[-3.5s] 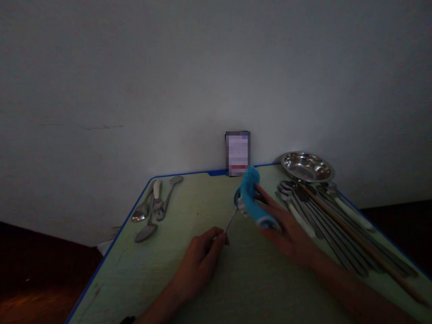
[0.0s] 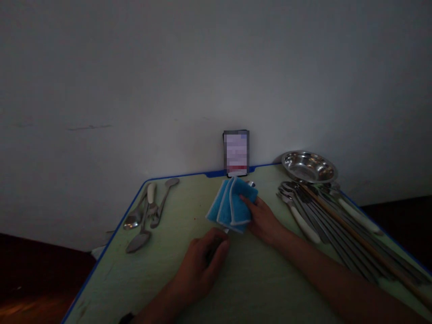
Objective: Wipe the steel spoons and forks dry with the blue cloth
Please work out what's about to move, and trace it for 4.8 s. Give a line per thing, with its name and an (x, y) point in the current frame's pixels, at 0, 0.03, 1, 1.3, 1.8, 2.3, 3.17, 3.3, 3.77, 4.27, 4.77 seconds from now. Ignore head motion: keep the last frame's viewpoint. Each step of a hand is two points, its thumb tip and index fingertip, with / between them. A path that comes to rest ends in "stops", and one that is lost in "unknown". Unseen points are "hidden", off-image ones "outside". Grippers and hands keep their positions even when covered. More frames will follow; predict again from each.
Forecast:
steel spoon: (227, 230) (248, 185) (242, 188) (231, 237) (239, 230) (244, 227) (222, 210) (218, 222) (224, 220) (250, 221) (231, 227)
blue cloth: (232, 204) (230, 206) (227, 217) (239, 198) (249, 192) (249, 194) (243, 246) (246, 254) (279, 251) (307, 241) (271, 243)
left hand: (227, 244)/(227, 252) (227, 244)/(226, 254) (231, 256)/(219, 278) (234, 270)/(222, 290) (233, 267)/(227, 251) (239, 256)/(224, 259) (200, 217)/(207, 229) (204, 215)/(210, 225) (193, 209)/(199, 215) (219, 229)/(224, 211) (221, 228)/(226, 236)
right hand: (240, 196)/(237, 191) (238, 198)/(235, 193) (235, 203)/(231, 199) (250, 188)/(246, 187) (259, 184)/(255, 184) (256, 185)/(252, 185) (233, 223)/(232, 226) (232, 236)/(231, 242) (257, 234)/(263, 239) (281, 227)/(288, 228) (251, 232)/(257, 230)

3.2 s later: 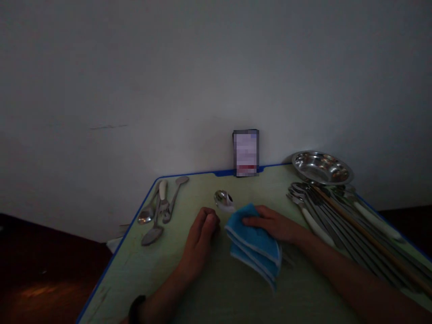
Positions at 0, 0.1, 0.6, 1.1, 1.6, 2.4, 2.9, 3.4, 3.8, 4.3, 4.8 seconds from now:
steel spoon: (232, 207) (229, 219) (234, 216) (261, 218) (242, 223) (248, 213) (242, 214) (240, 177) (245, 186) (248, 194) (242, 195)
blue cloth: (254, 243) (257, 251) (291, 249) (323, 241) (283, 241) (297, 232) (287, 236) (277, 196) (285, 204) (308, 220) (286, 216)
left hand: (212, 212)/(217, 224) (215, 211)/(221, 221) (204, 205)/(210, 211) (229, 226)/(234, 208) (231, 224)/(236, 232) (218, 214)/(219, 229) (221, 217)/(223, 232) (220, 180)/(223, 186) (227, 201)/(225, 204) (238, 212)/(244, 183) (247, 211)/(257, 178)
right hand: (244, 219)/(242, 223) (242, 232)/(242, 238) (268, 231)/(274, 237) (295, 226)/(301, 227) (263, 230)/(268, 228) (278, 218)/(284, 219) (263, 222)/(269, 223) (259, 188)/(259, 187) (268, 196)/(267, 196) (280, 200)/(278, 202) (266, 202)/(262, 200)

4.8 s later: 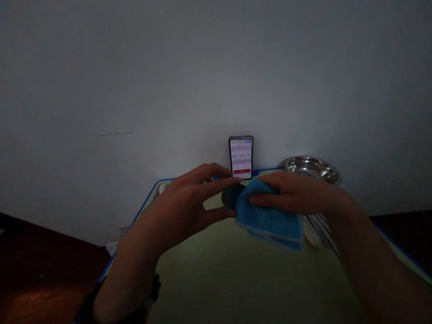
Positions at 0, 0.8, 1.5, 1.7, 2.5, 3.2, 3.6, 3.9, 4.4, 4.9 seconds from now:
steel spoon: (232, 197) (236, 194) (235, 194) (225, 191) (234, 191) (237, 201) (241, 199) (241, 197) (239, 194) (239, 194)
blue cloth: (269, 216) (290, 212) (282, 216) (271, 216) (279, 219) (270, 220) (274, 217) (272, 217) (267, 216) (268, 216)
left hand: (235, 212)/(244, 183) (203, 202)/(206, 188) (208, 188)/(204, 205) (196, 177)/(192, 195) (212, 175)/(210, 196) (236, 193)/(234, 214) (231, 189)/(226, 208) (229, 187)/(221, 206) (226, 185)/(220, 201) (226, 184)/(220, 199)
right hand: (252, 203)/(251, 203) (274, 200)/(271, 199) (263, 201)/(272, 204) (262, 203)/(264, 207) (265, 205)/(267, 209) (262, 212)/(257, 211) (267, 211)/(262, 208) (265, 211)/(261, 208) (264, 212)/(257, 209) (262, 211)/(257, 208)

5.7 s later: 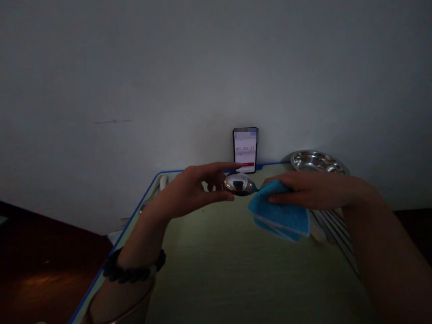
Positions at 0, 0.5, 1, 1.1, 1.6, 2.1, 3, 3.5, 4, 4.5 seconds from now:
steel spoon: (244, 185) (244, 190) (245, 192) (247, 192) (249, 194) (250, 194) (244, 187) (240, 176) (238, 174) (228, 167)
blue cloth: (279, 212) (279, 214) (277, 213) (277, 214) (281, 217) (282, 220) (269, 212) (256, 203) (250, 200) (273, 194)
left hand: (234, 198)/(242, 168) (236, 204)/(244, 179) (237, 203)/(248, 181) (238, 203)/(249, 180) (241, 207)/(252, 182) (241, 210)/(252, 182) (238, 198)/(245, 179) (233, 185)/(237, 167) (231, 182)/(238, 170) (196, 163)/(196, 150)
right hand: (270, 203)/(266, 202) (269, 206)/(261, 204) (268, 207)/(261, 205) (268, 207)/(260, 206) (272, 210)/(256, 208) (273, 213)/(261, 213) (260, 205)/(252, 203) (252, 197)/(248, 197) (245, 190)/(244, 192) (263, 184)/(257, 186)

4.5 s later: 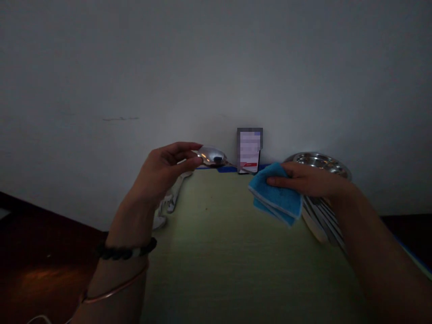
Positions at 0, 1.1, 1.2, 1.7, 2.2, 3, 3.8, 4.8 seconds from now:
steel spoon: (233, 166) (249, 194) (248, 195) (243, 200) (251, 175) (238, 184) (231, 171) (201, 156)
blue cloth: (276, 193) (298, 218) (296, 218) (277, 224) (275, 204) (260, 207) (271, 203) (237, 205)
left hand: (202, 161)/(202, 148) (230, 184)/(250, 158) (201, 139)/(241, 137) (210, 153)/(237, 134) (239, 160)/(242, 153) (234, 183)/(228, 193) (199, 154)/(198, 166) (202, 148)/(211, 153)
right hand: (267, 183)/(260, 185) (277, 207)/(274, 208) (274, 207)/(273, 210) (254, 216)/(253, 214) (259, 192)/(257, 193) (248, 197)/(252, 201) (258, 189)/(261, 197) (240, 184)/(237, 193)

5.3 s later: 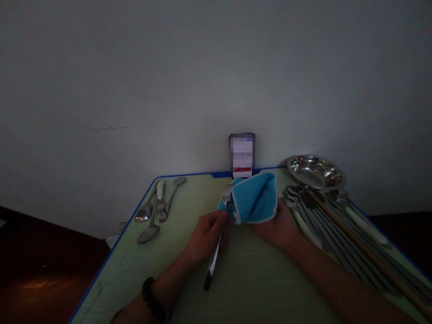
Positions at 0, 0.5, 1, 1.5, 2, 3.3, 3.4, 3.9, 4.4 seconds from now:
steel spoon: (219, 238) (234, 199) (247, 184) (243, 184) (241, 187) hidden hidden hidden hidden
blue cloth: (252, 198) (233, 223) (238, 209) (236, 210) (234, 212) (236, 210) (235, 209) (235, 201) (237, 200)
left hand: (227, 211)/(231, 226) (232, 218)/(232, 232) (233, 226)/(229, 243) (228, 227)/(227, 240) (226, 230)/(228, 239) (228, 223)/(223, 242) (227, 224)/(222, 240) (225, 220)/(227, 225) (230, 217)/(230, 218)
right hand: (266, 187)/(246, 188) (243, 212)/(239, 209) (249, 194)/(243, 194) (246, 196)/(241, 196) (245, 197)/(240, 198) (248, 194)/(239, 191) (248, 195)/(239, 191) (248, 188)/(240, 187) (252, 187)/(244, 187)

